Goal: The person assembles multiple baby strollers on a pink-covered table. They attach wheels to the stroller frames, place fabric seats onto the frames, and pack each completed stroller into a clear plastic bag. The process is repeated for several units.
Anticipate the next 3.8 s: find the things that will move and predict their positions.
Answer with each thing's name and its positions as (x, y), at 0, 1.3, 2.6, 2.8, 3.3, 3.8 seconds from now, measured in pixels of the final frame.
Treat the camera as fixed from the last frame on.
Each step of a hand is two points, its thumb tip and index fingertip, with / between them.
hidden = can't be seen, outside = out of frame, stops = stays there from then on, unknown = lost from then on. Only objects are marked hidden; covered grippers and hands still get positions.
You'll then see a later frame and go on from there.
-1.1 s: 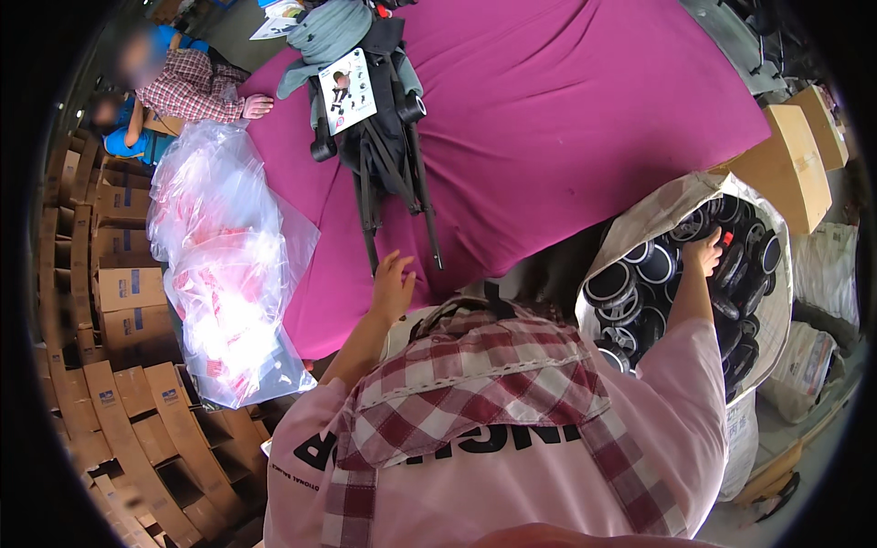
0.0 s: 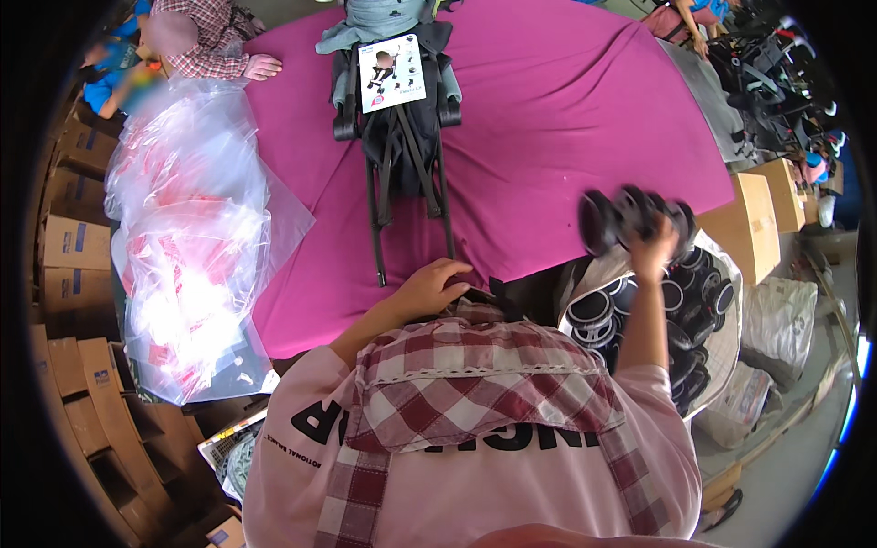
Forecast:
black stroller wheel set: (634, 223) (411, 250) stops
clear plastic bag with red print: (189, 295) (189, 295) (203, 322) (199, 296) (248, 254) (258, 272)
left hand: (461, 282)/(463, 256) (307, 268)/(276, 253) (184, 333)/(195, 333) (196, 287)/(205, 292) (309, 253)/(278, 202) (282, 323)/(280, 308)
right hand: (630, 229)/(652, 214) (377, 272)/(369, 261) (304, 305)/(304, 263) (314, 274)/(309, 250) (355, 144)/(363, 179) (345, 202)/(346, 182)

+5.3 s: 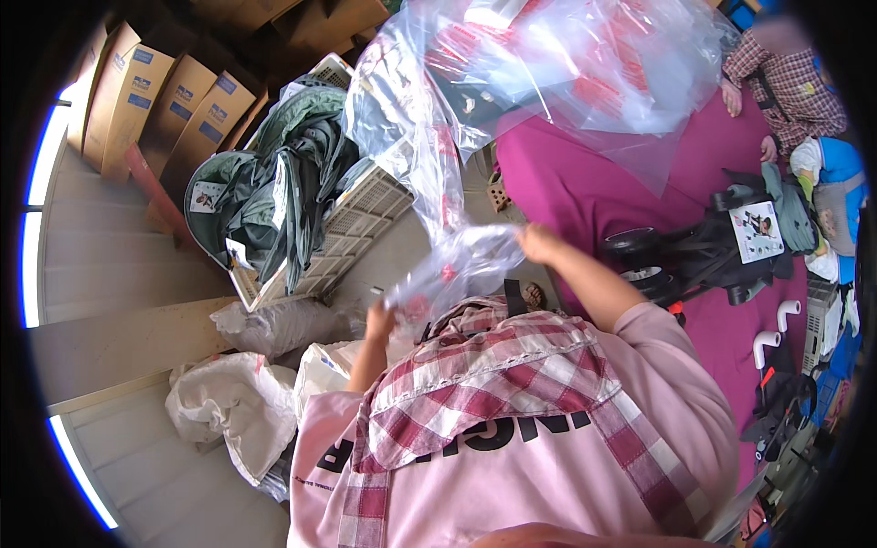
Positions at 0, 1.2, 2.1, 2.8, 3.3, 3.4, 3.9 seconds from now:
clear plastic bag with red print: (441, 233) (242, 88) (503, 191) (532, 163) (585, 264) (606, 273) (684, 269)
left hand: (393, 306)/(391, 301) (259, 240)/(260, 234) (411, 202)/(451, 141) (476, 73)/(490, 45) (643, 184)/(641, 176) (670, 181)/(661, 171) (745, 164)/(735, 167)
right hand: (512, 232)/(520, 238) (394, 170)/(385, 157) (537, 118)/(556, 79) (551, 229)/(558, 223) (585, 342)/(590, 338) (619, 351)/(619, 346) (717, 308)/(712, 305)

